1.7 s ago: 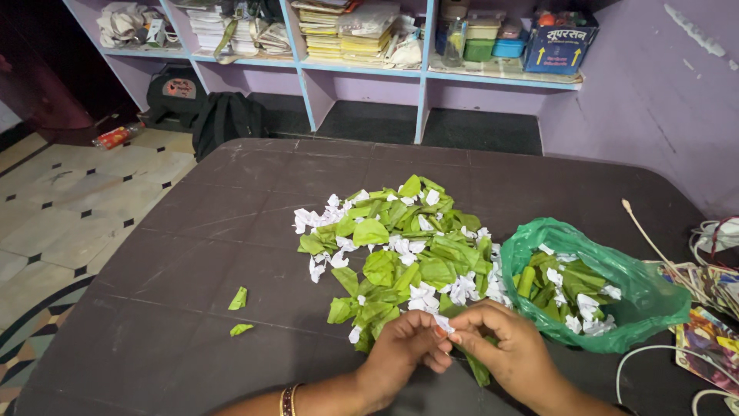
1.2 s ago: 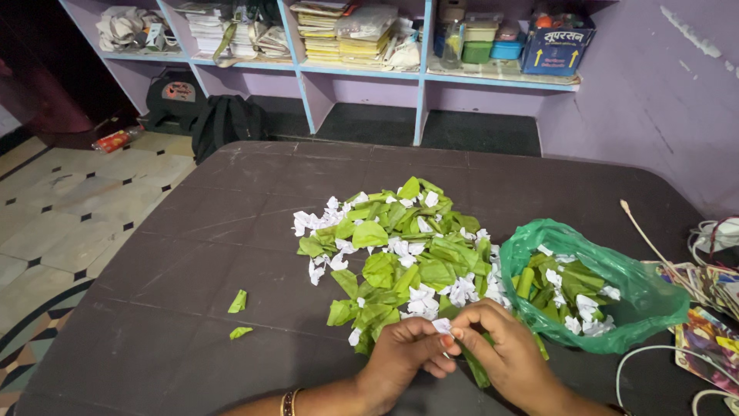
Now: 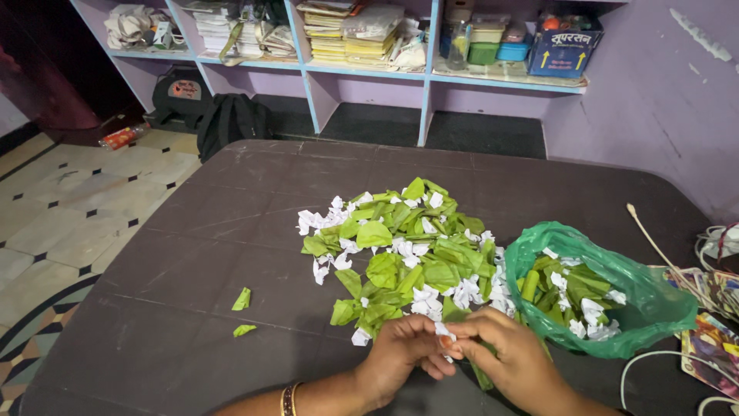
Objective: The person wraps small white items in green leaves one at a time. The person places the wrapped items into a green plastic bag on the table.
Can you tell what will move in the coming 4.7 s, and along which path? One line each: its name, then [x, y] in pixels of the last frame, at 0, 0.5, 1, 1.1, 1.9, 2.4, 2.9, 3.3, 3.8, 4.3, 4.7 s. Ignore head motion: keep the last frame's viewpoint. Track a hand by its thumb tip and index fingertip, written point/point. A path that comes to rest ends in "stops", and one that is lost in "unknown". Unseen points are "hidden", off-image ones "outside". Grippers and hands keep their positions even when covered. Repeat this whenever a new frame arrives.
small crumpled white paper piece: [445, 332] [444, 335] [448, 334] [450, 334] [484, 308] hidden hidden hidden hidden hidden hidden
large green leaf: hidden hidden hidden hidden [473, 335] [473, 335] [470, 353] [455, 339] [447, 341] [448, 343] [451, 334]
left hand: [441, 337]/[445, 342] [442, 340]/[450, 350] [440, 338]/[450, 347] [444, 342]/[452, 348] [460, 374]/[462, 353] [462, 398]/[478, 358] [454, 388]/[459, 382] [447, 347]/[437, 336] [444, 340]/[442, 325] [436, 341]/[446, 328] [430, 333]/[434, 321]
right hand: [461, 347]/[453, 330] [460, 344]/[458, 337] [459, 349]/[446, 324] [461, 348]/[448, 325] [505, 319]/[495, 300] [556, 297]/[555, 295] [513, 314]/[517, 306] [451, 354]/[458, 328] [464, 339]/[465, 330] [476, 351]/[463, 347] [486, 352]/[474, 345]

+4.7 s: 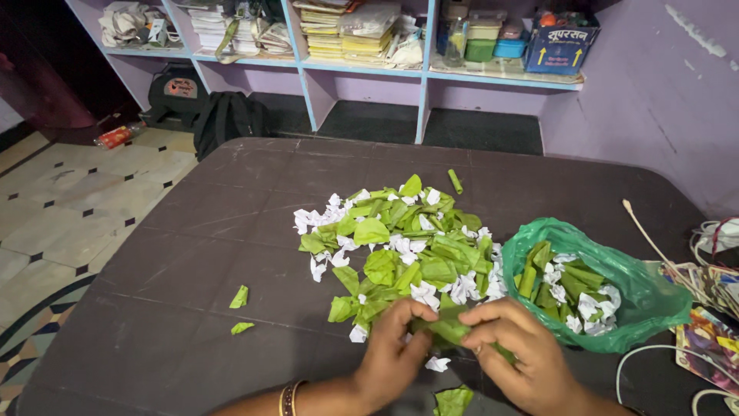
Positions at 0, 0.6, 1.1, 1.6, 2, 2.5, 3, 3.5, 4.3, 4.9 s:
large green leaf: [450, 330] [453, 360] [450, 364] [451, 372] [449, 372] [446, 368] [444, 368] [443, 364] [449, 359] [446, 359]
left hand: [430, 329]/[433, 317] [455, 370]/[459, 359] [435, 366]/[448, 355] [457, 352]/[458, 361] [453, 345]/[457, 359] [445, 338]/[453, 347] [445, 339]/[450, 350] [450, 340]/[447, 352] [449, 337]/[447, 348] [449, 340]/[449, 346]
right hand: [485, 348]/[473, 340] [474, 352]/[458, 340] [461, 347]/[453, 334] [466, 343]/[460, 330] [466, 345]/[456, 331] [462, 336]/[459, 329] [462, 347]/[461, 336] [460, 342]/[466, 336] [461, 339]/[459, 336] [459, 338]/[451, 332]

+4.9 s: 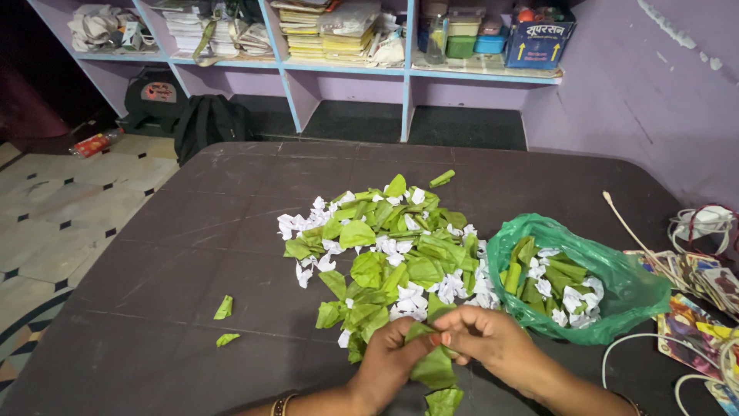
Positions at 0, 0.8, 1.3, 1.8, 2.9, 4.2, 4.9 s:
large green leaf: [432, 359] [434, 357] [436, 356] [433, 351] [432, 354] [438, 340] [433, 344]
right hand: [445, 338]/[436, 332] [445, 342]/[445, 338] [447, 339]/[440, 337] [446, 336]/[439, 338] [441, 345]/[428, 324] [449, 332]/[440, 312] [447, 336]/[437, 314]

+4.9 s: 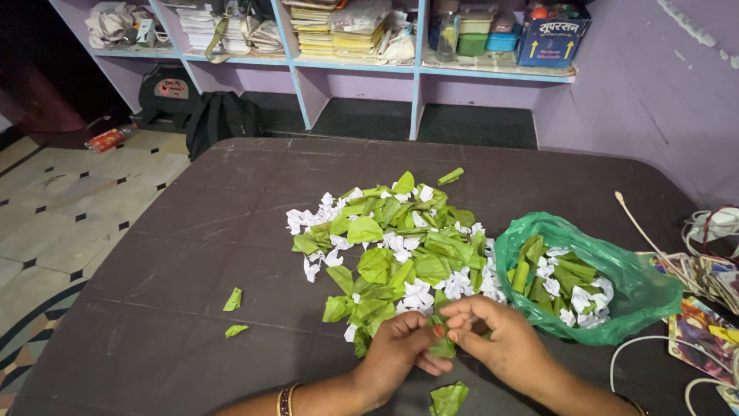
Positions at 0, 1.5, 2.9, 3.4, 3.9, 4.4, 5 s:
rounded green leaf: [448, 399] [448, 399] [456, 391] [436, 338] [450, 325] [453, 323] [445, 327]
left hand: [438, 327]/[437, 339] [434, 328]/[440, 333] [457, 410]/[469, 373] [434, 346]/[440, 335] [435, 339]/[431, 330] [441, 335]/[433, 326] [440, 340]/[432, 310]
right hand: [455, 333]/[445, 311] [450, 345]/[439, 326] [563, 278]/[561, 266] [511, 341]/[482, 316] [453, 345]/[435, 315] [457, 338]/[451, 308] [453, 330]/[455, 315]

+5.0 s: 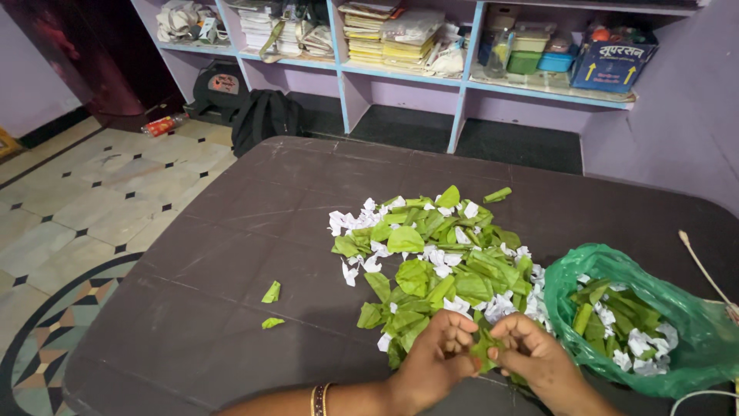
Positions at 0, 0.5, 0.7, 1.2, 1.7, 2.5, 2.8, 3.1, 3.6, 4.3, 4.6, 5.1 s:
rounded green leaf: [484, 349] [476, 356] [475, 361] [476, 364] [476, 369] [478, 373] [480, 369] [482, 371] [481, 363] stops
left hand: [479, 362]/[473, 329] [476, 366]/[480, 326] [480, 363]/[483, 349] [478, 351]/[475, 357] [481, 355]/[478, 358] [476, 353]/[472, 364] [478, 352]/[478, 358] [482, 354]/[480, 363] [483, 354]/[485, 355] [483, 355]/[482, 355] [484, 348]/[479, 359] [485, 347]/[477, 358]
right hand: [492, 353]/[494, 338] [490, 353]/[485, 324] [490, 352]/[487, 339] [490, 350]/[490, 344] [489, 354]/[491, 350] [497, 359]/[497, 349] [500, 364]/[498, 353] [495, 360]/[494, 352] [499, 358]/[498, 345] [498, 361]/[494, 346] [498, 359]/[505, 355] [496, 355]/[497, 352]

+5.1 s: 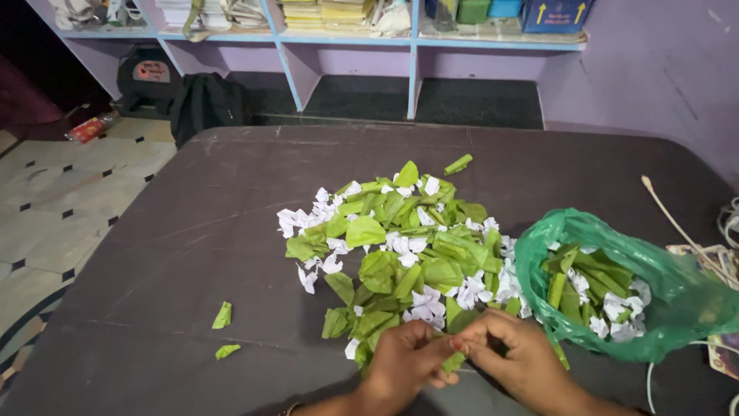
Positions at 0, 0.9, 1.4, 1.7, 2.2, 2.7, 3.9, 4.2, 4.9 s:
rounded green leaf: [454, 358] [450, 353] [450, 343] [450, 350] [449, 339] [445, 338] hidden hidden hidden
left hand: [454, 342]/[447, 353] [445, 341]/[443, 351] [448, 345]/[444, 350] [445, 342]/[446, 351] [445, 341]/[445, 350] [444, 345]/[445, 351] [440, 350]/[449, 335] [440, 350]/[447, 344] [461, 357]/[449, 344]
right hand: [466, 348]/[467, 345] [467, 355]/[461, 345] [462, 348]/[464, 345] [466, 354]/[465, 347] [461, 351]/[460, 336] [458, 356]/[450, 335] [534, 320]/[527, 298] [441, 305]/[436, 271] [465, 354]/[469, 349]

